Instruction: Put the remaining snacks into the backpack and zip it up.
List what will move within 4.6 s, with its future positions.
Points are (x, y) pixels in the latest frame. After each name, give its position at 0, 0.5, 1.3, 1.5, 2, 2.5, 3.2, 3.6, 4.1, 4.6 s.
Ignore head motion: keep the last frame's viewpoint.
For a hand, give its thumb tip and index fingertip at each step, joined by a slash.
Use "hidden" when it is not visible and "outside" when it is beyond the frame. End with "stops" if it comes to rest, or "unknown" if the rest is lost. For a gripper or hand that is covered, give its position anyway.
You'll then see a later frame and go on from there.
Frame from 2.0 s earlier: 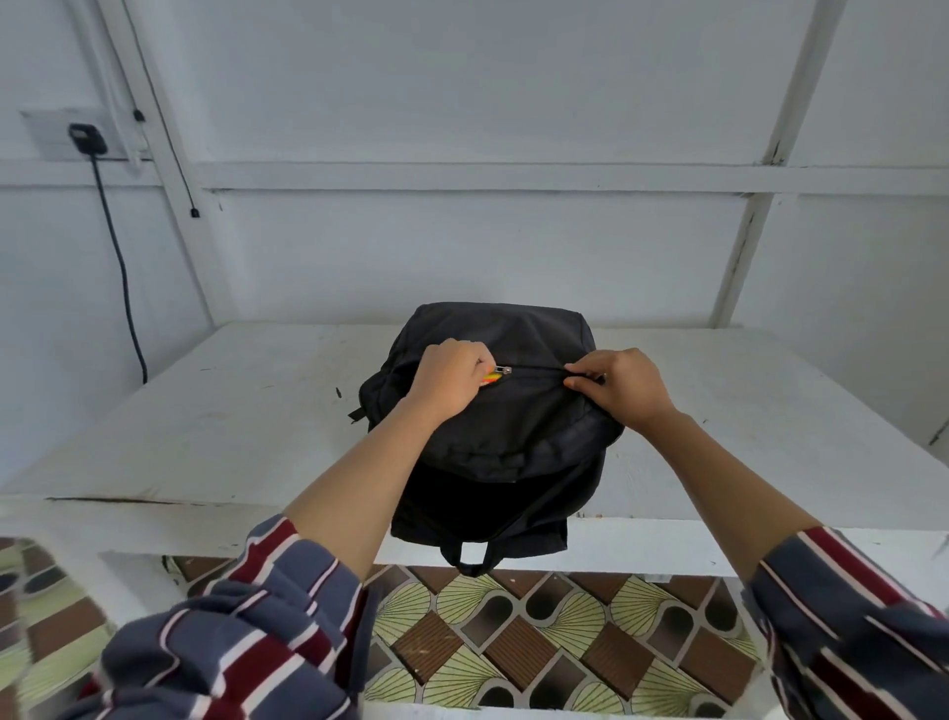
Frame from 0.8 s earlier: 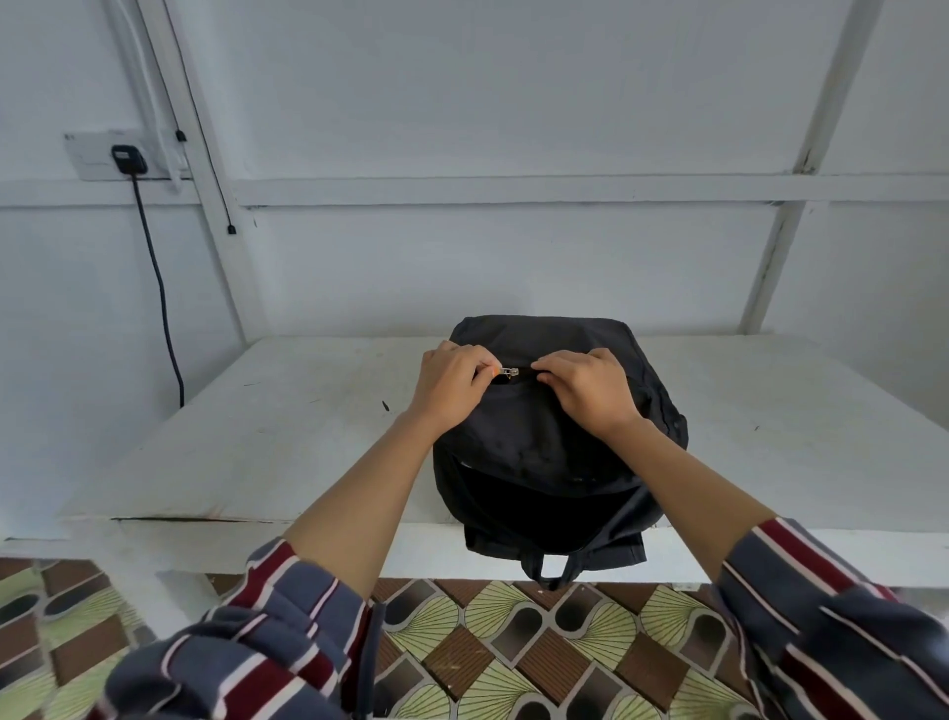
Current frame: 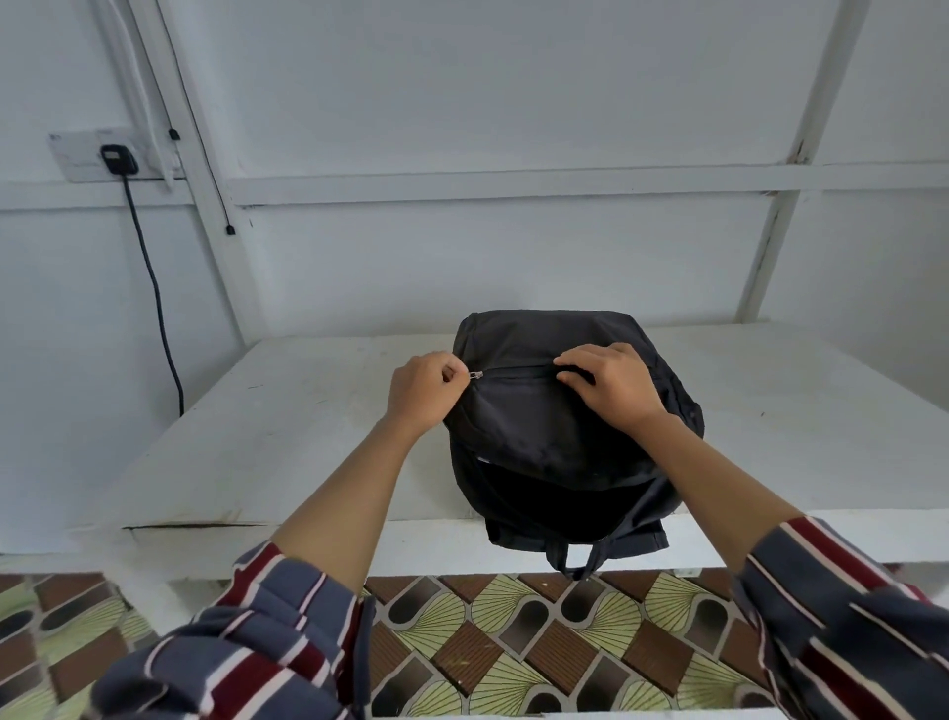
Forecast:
left hand: (461, 369)/(466, 370) (574, 407)/(578, 370) (643, 422)/(637, 372) (641, 421)/(635, 373) (694, 460)/(681, 426) (682, 470)/(666, 472) (648, 467)/(630, 475) (577, 474)/(564, 480) (570, 488)/(558, 495) (438, 484)/(428, 494)
right hand: (564, 373)/(559, 363) (674, 390)/(657, 373) (697, 413)/(675, 393) (706, 418)/(688, 410) (711, 465)/(721, 457) (696, 461)/(699, 454) (678, 454)/(668, 451) (672, 449)/(665, 445) (585, 486)/(586, 469) (594, 475)/(602, 475)

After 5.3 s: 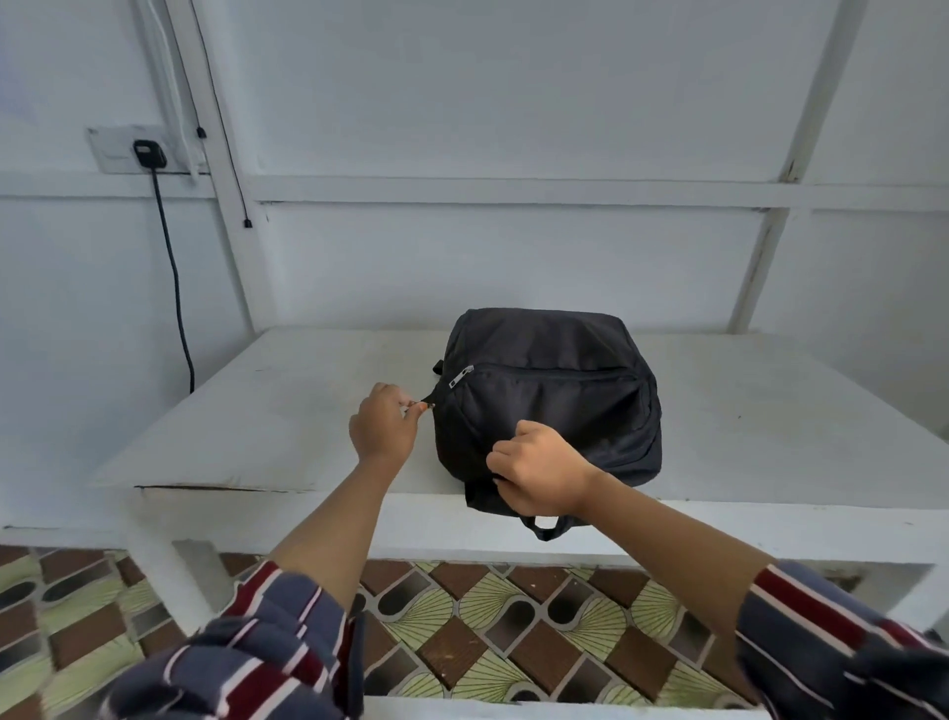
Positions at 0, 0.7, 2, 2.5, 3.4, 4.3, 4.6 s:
black backpack: (546, 408) (547, 410) (562, 307) (546, 249) (547, 254) (533, 274) (529, 280)
left hand: (419, 400)/(409, 406) (428, 380)/(424, 360) (486, 278)/(483, 286) (481, 167)/(482, 155) (486, 153)/(487, 171) (480, 170)/(464, 170) (488, 200)/(468, 206)
right hand: (506, 475)/(515, 477) (487, 460)/(510, 464) (657, 289)/(646, 273) (639, 174)/(634, 159) (637, 162)/(632, 175) (599, 168)/(602, 162) (590, 201)/(607, 205)

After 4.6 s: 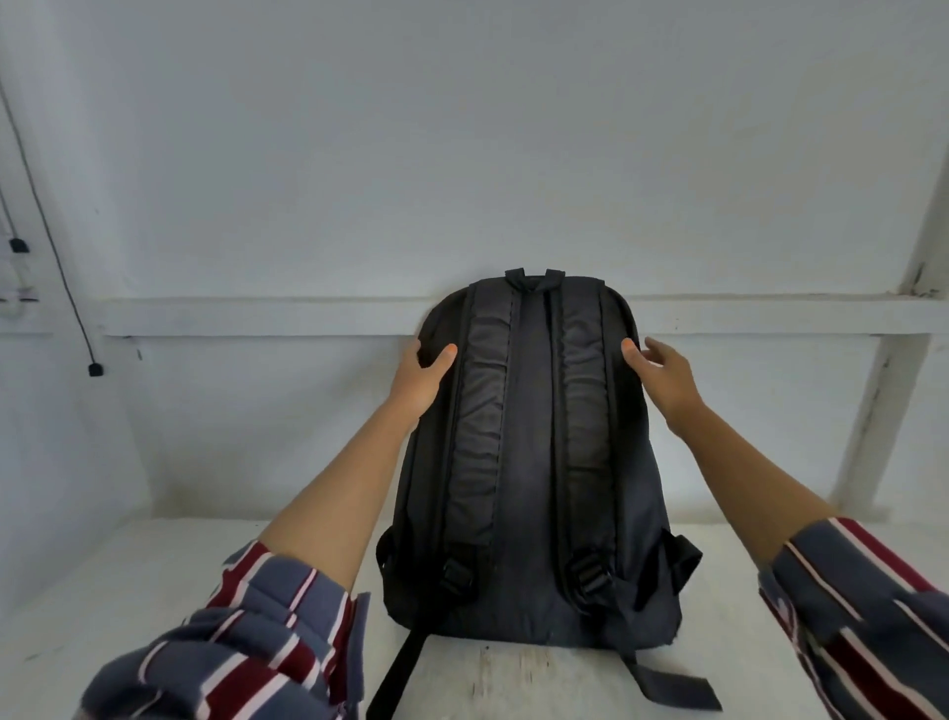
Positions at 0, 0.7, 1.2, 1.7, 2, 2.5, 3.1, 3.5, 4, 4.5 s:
black backpack: (528, 463) (538, 418) (535, 421) (534, 428) (537, 411) (548, 398) (529, 406) (529, 416) (526, 430) (522, 432)
left hand: (456, 341)/(428, 342) (437, 298)/(428, 335) (453, 305)/(453, 336) (443, 325)/(451, 371) (448, 311)/(444, 359) (443, 325)/(441, 369) (439, 333)/(414, 344) (439, 396)/(429, 413) (522, 389)/(479, 328) (509, 443)/(489, 402)
right hand: (623, 339)/(646, 338) (639, 295)/(629, 304) (627, 309)/(621, 311) (622, 355)/(616, 365) (636, 341)/(624, 353) (655, 353)/(645, 357) (634, 366)/(641, 370) (621, 413)/(623, 419) (537, 408)/(572, 353) (537, 434)/(555, 385)

